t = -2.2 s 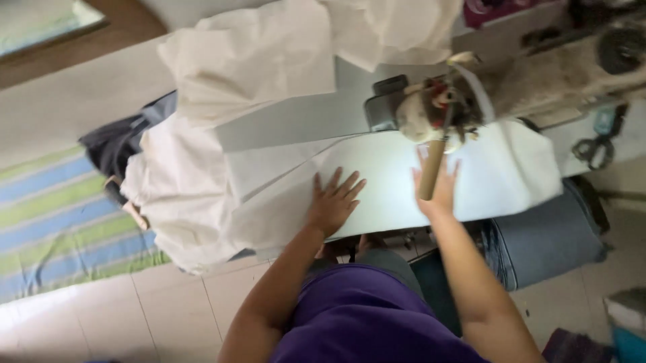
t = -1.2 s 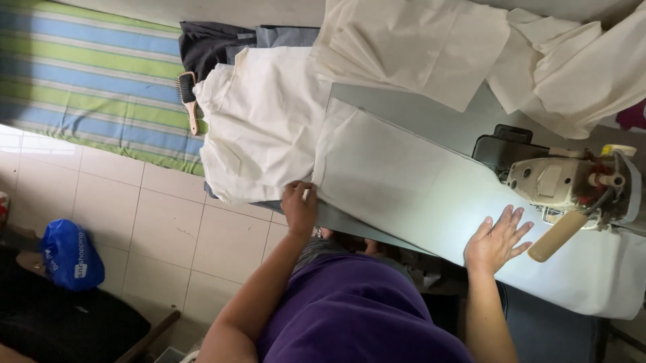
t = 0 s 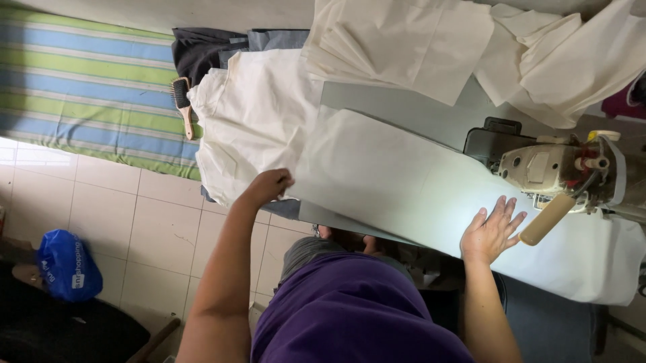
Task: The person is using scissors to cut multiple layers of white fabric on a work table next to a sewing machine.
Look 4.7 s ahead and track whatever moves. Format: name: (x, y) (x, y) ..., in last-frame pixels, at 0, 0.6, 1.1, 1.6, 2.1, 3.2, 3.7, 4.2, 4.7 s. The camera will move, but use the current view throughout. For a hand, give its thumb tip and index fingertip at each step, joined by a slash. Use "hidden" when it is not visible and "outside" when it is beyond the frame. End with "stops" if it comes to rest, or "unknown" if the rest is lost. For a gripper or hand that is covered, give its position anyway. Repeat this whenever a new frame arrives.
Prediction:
long layered white fabric panel: (422, 192) (428, 191) (428, 190) (418, 192) (371, 176) (409, 178) (409, 176) (401, 180) (396, 163)
left hand: (291, 177)/(289, 181) (342, 131)/(331, 111) (316, 115)/(314, 106) (324, 173)/(290, 153) (226, 129)/(224, 126) (383, 236)/(404, 222) (368, 258)/(391, 243) (346, 256)/(362, 239) (315, 183)/(328, 167)
right hand: (484, 211)/(504, 199) (489, 212)/(507, 199) (489, 211)/(507, 198) (477, 210)/(496, 197) (410, 197)/(425, 175) (416, 209)/(425, 205) (424, 223)/(431, 223) (424, 222)/(439, 213) (427, 199)/(429, 193)

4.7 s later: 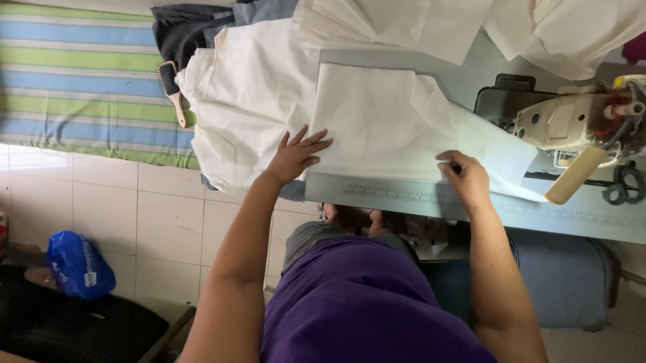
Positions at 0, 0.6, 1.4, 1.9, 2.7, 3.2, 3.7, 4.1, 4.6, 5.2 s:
long layered white fabric panel: (404, 131) (403, 130) (401, 130) (399, 131) (405, 132) (407, 132) (418, 157) (417, 150) (418, 141) (416, 143)
left hand: (320, 160)/(331, 142) (321, 162)/(323, 139) (311, 153)/(303, 158) (299, 155)/(303, 151) (310, 159)/(302, 163) (347, 156)/(347, 132) (342, 176)/(341, 153) (344, 175)/(344, 150) (329, 157)/(341, 143) (323, 163)/(336, 149)
right hand: (438, 167)/(440, 161) (438, 171)/(440, 163) (439, 169)/(441, 162) (440, 171)/(442, 163) (439, 173)/(443, 166) (439, 173)/(441, 164) (359, 159)/(360, 137) (372, 173)/(373, 152) (470, 169)/(468, 158) (446, 194)/(457, 191)

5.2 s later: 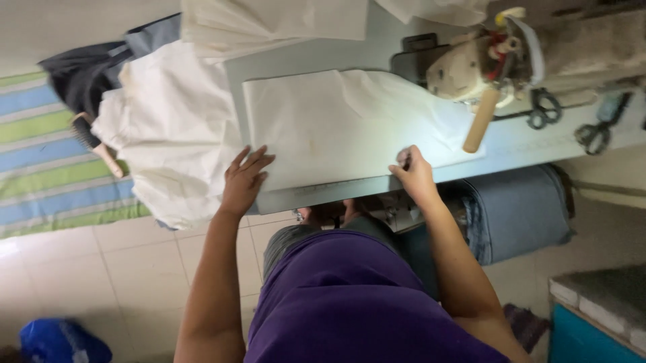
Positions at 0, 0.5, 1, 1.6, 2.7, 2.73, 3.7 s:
long layered white fabric panel: (348, 128) (345, 127) (338, 127) (344, 123) (350, 131) (351, 135) (349, 153)
left hand: (265, 174)/(273, 157) (263, 180)/(266, 158) (260, 180)/(265, 157) (262, 188)/(249, 173) (294, 138)/(290, 114) (296, 142)/(291, 118) (301, 158)/(296, 134)
right hand: (391, 168)/(400, 162) (380, 164)/(384, 158) (385, 165)/(384, 158) (386, 166)/(387, 158) (389, 163)/(386, 156) (388, 159)/(386, 155) (496, 139)/(498, 129)

